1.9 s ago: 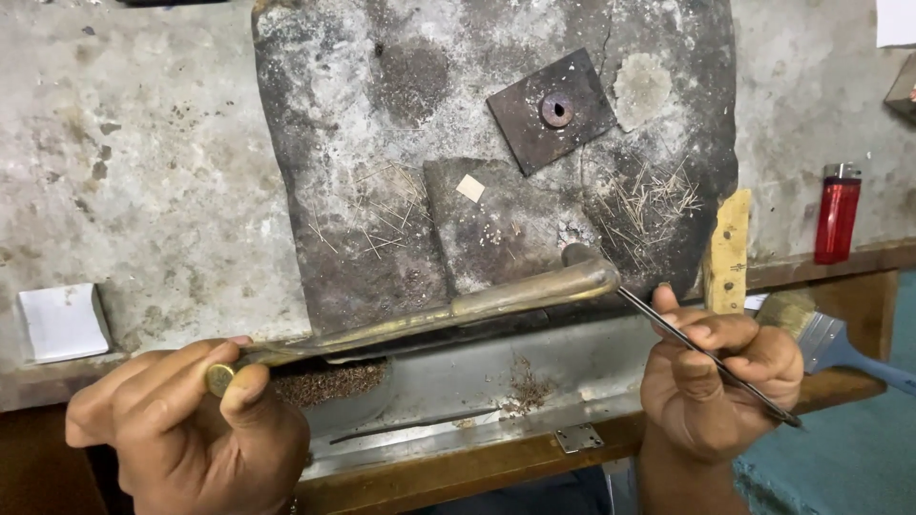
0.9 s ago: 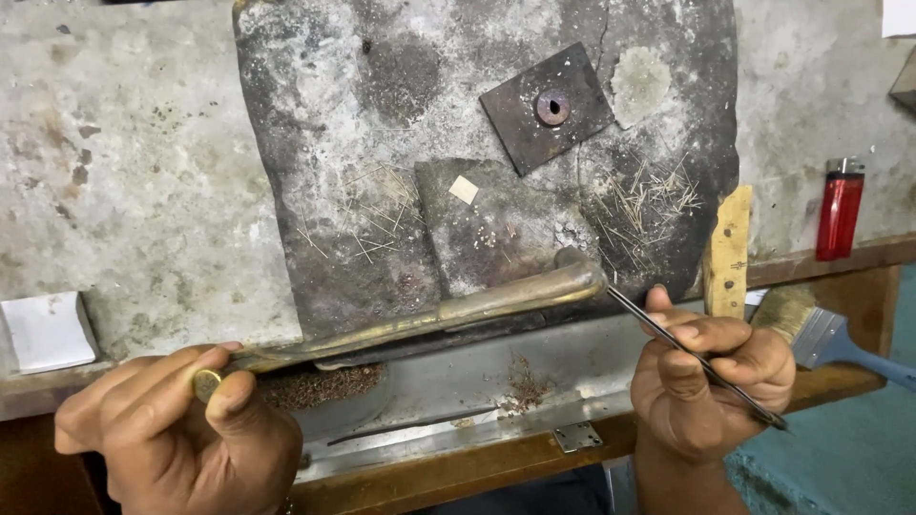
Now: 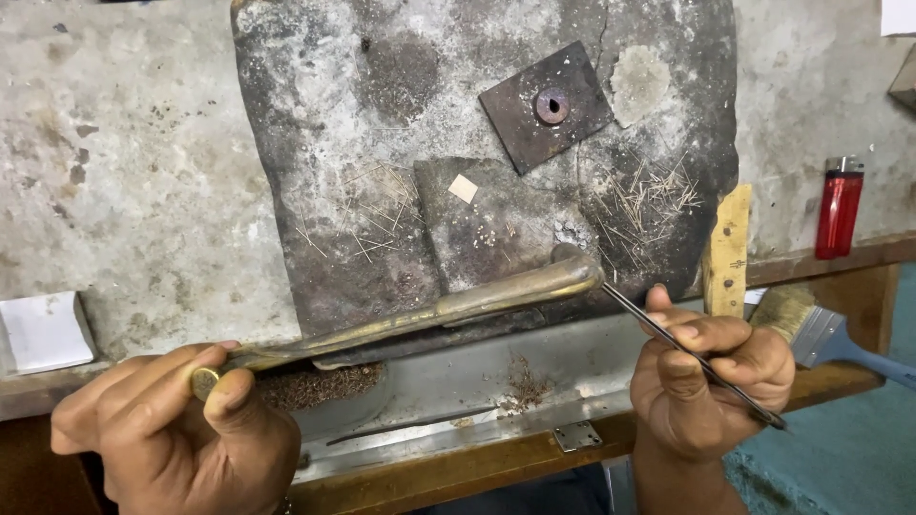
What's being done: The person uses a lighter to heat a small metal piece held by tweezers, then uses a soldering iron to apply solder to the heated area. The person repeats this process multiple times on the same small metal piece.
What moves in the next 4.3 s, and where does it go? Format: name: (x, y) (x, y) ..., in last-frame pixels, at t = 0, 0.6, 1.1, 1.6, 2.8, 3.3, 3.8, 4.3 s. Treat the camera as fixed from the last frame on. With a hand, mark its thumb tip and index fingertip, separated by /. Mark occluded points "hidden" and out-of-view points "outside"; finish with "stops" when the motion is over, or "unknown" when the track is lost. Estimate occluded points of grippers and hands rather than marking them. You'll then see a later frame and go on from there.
brass gas torch: (405, 320) (406, 321) (347, 323) (322, 330) (341, 320) (394, 315) (393, 313) (399, 320)
metal tweezers: (693, 356) (695, 358) (677, 344) (659, 356) (697, 389) (706, 352) (698, 346) (700, 355)
left hand: (228, 372)/(204, 363) (228, 369)/(204, 365) (162, 360)/(189, 380) (132, 405)/(111, 389) (155, 391)/(134, 389) (210, 383)/(183, 377) (213, 371)/(191, 368) (216, 373)/(193, 368)
right hand: (678, 362)/(718, 368) (677, 363)/(717, 368) (677, 363)/(718, 368) (669, 385)/(708, 373) (683, 400)/(733, 428) (694, 357)/(732, 370) (684, 351)/(723, 363) (684, 357)/(725, 369)

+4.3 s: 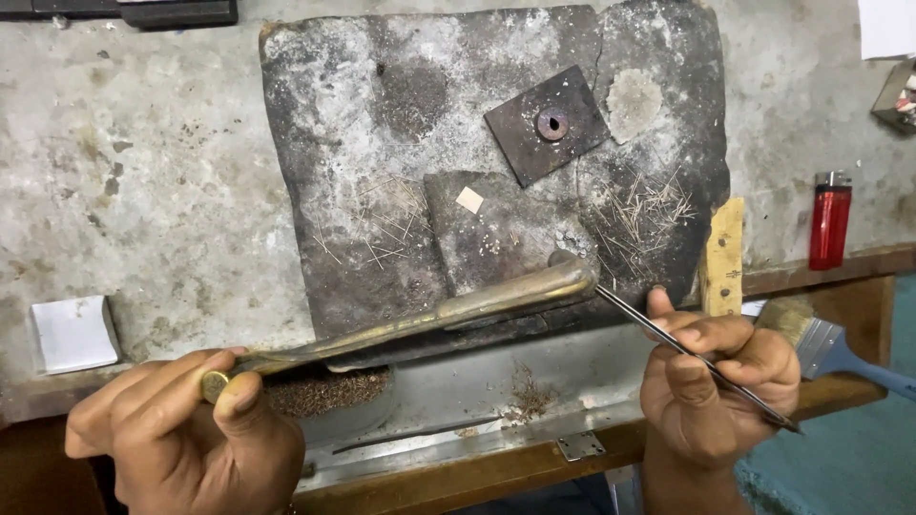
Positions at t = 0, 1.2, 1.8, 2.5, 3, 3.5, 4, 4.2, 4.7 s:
brass gas torch: (408, 325) (409, 326) (410, 326) (410, 326) (394, 325) (357, 324) (337, 330) (324, 335) (199, 301)
metal tweezers: (697, 359) (687, 358) (687, 359) (685, 359) (680, 356) (679, 352) (678, 358) (695, 351) (679, 375)
left hand: (236, 372)/(213, 369) (238, 370)/(219, 366) (240, 367)/(218, 366) (241, 369)/(219, 367) (224, 372)/(205, 373) (180, 382)/(173, 371) (158, 374)/(170, 466) (139, 410)/(123, 394) outside/(18, 425)
right hand: (682, 361)/(721, 372) (672, 366)/(710, 369) (671, 366)/(711, 371) (671, 366)/(712, 371) (670, 368)/(711, 372) (686, 379)/(725, 371) (685, 386)/(722, 373) (702, 378)/(739, 370) (626, 384)/(712, 372)

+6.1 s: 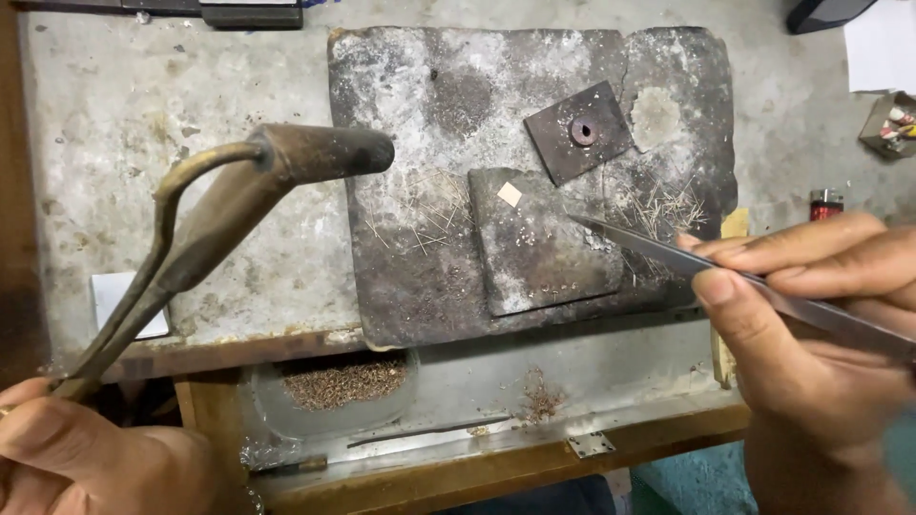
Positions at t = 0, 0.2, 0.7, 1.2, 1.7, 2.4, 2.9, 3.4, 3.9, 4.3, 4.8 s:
brass gas torch: (193, 250) (203, 247) (196, 248) (187, 245) (114, 241) (135, 228) (128, 216) (159, 218) (146, 228) (149, 221) (155, 226)
metal tweezers: (766, 293) (740, 311) (729, 276) (567, 123) (542, 122) (737, 285) (743, 281) (613, 257) (588, 274) (630, 266) (739, 279)
left hand: outside/(69, 394) (8, 419)/(66, 391) (0, 421)/(52, 391) outside/(36, 398) outside/(44, 389) outside/(32, 388) outside/(32, 392) outside outside outside outside
right hand: (699, 266)/(771, 269) (685, 288)/(761, 297) (659, 248)/(735, 259) (495, 112)/(568, 95) (470, 102)/(534, 96) (679, 247)/(765, 280) (687, 263)/(792, 269) (541, 254)/(631, 211) (515, 249)/(587, 238) (562, 242)/(652, 246) (668, 253)/(779, 262)

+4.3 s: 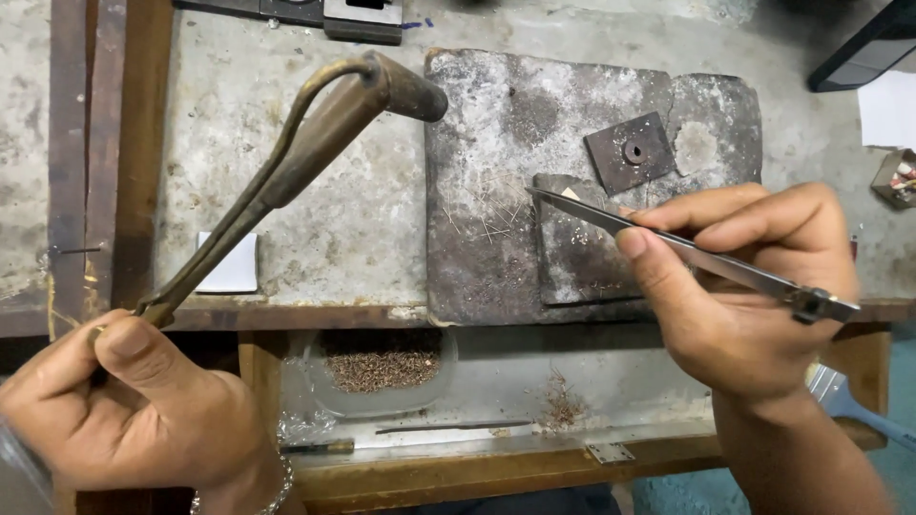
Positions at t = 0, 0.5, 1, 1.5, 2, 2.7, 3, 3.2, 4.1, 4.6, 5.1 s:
brass gas torch: (283, 183) (289, 187) (360, 252) (414, 271) (451, 292) (436, 301) (415, 298) (419, 296) (431, 298) (426, 285) (422, 306)
metal tweezers: (694, 253) (781, 280) (848, 300) (892, 314) (704, 365) (857, 260) (857, 299) (857, 347) (739, 286) (752, 353) (725, 335)
red lighter: (853, 250) (853, 250) (853, 250) outside (690, 324) (835, 246) stops
left hand: (116, 330)/(119, 342) (135, 330)/(127, 329) (219, 330)/(197, 335) (278, 322)/(249, 325) (306, 337)/(280, 336) (294, 327)/(267, 328) (286, 325)/(250, 333) (291, 316)/(257, 320) (296, 305)/(268, 311) (296, 301)/(267, 312) (289, 307)/(272, 313)
right hand: (631, 233)/(717, 235) (715, 256)/(817, 264) (913, 245)/(911, 256) (849, 278)/outside (630, 313)/(663, 289) (876, 240)/(878, 258) unknown

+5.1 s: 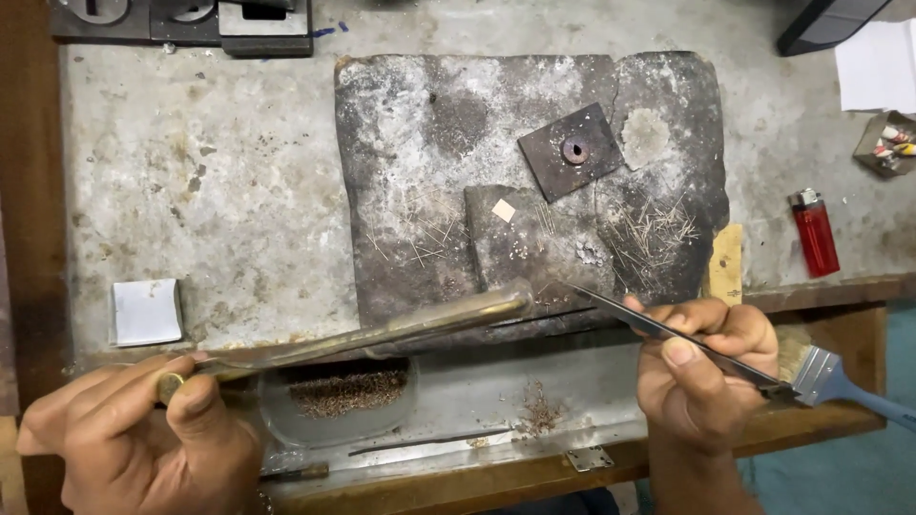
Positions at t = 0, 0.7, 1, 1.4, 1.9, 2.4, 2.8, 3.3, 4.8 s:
brass gas torch: (355, 339) (372, 351) (376, 351) (376, 351) (379, 353) (378, 353) (360, 352) (345, 348) (346, 323)
metal tweezers: (684, 342) (664, 340) (662, 339) (663, 341) (662, 342) (662, 342) (662, 340) (684, 348) (686, 345)
left hand: (191, 364)/(185, 366) (208, 371)/(183, 372) (215, 372)/(191, 369) (214, 371)/(196, 371) (214, 356)/(230, 404) (211, 367)/(216, 376) (195, 366)/(192, 374) (178, 379)/(162, 377) (193, 369)/(163, 372)
right hand: (673, 344)/(713, 345) (662, 351)/(698, 348) (661, 351)/(697, 345) (659, 353)/(698, 348) (662, 354)/(700, 348) (660, 354)/(698, 348) (661, 355)/(699, 348) (685, 363)/(721, 358) (649, 336)/(705, 360)

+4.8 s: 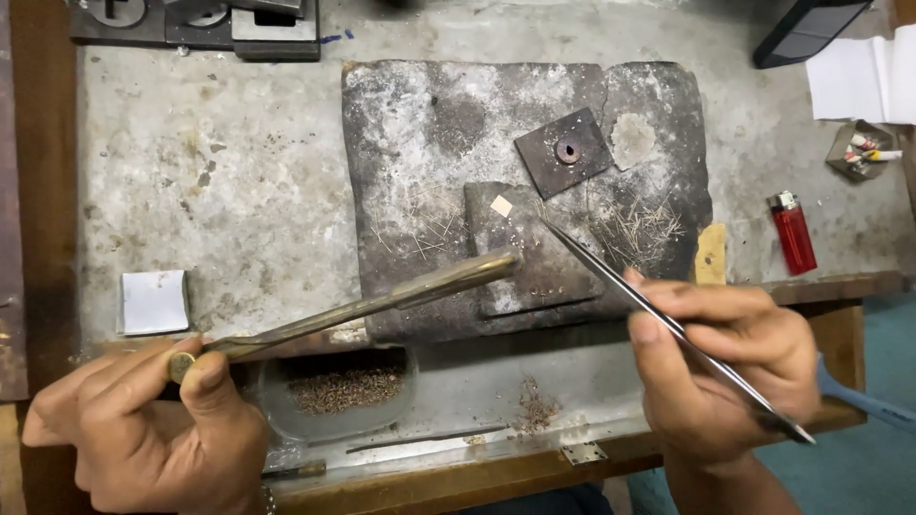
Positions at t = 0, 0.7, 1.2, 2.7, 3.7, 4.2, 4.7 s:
brass gas torch: (353, 310) (394, 326) (396, 336) (398, 342) (368, 332) stops
metal tweezers: (673, 328) (676, 331) (660, 340) (655, 338) (659, 416) (720, 374) (665, 313)
left hand: (210, 348)/(180, 353) (247, 344)/(217, 344) (248, 350)/(217, 352) (238, 351)/(217, 357) (219, 362)/(187, 362) (212, 358)/(193, 358) (216, 356)/(184, 360)
right hand: (639, 321)/(690, 341) (666, 337)/(705, 335) (655, 351)/(690, 349) (654, 349)/(688, 347) (633, 414)/(671, 420) (684, 376)/(744, 382) (632, 306)/(681, 319)

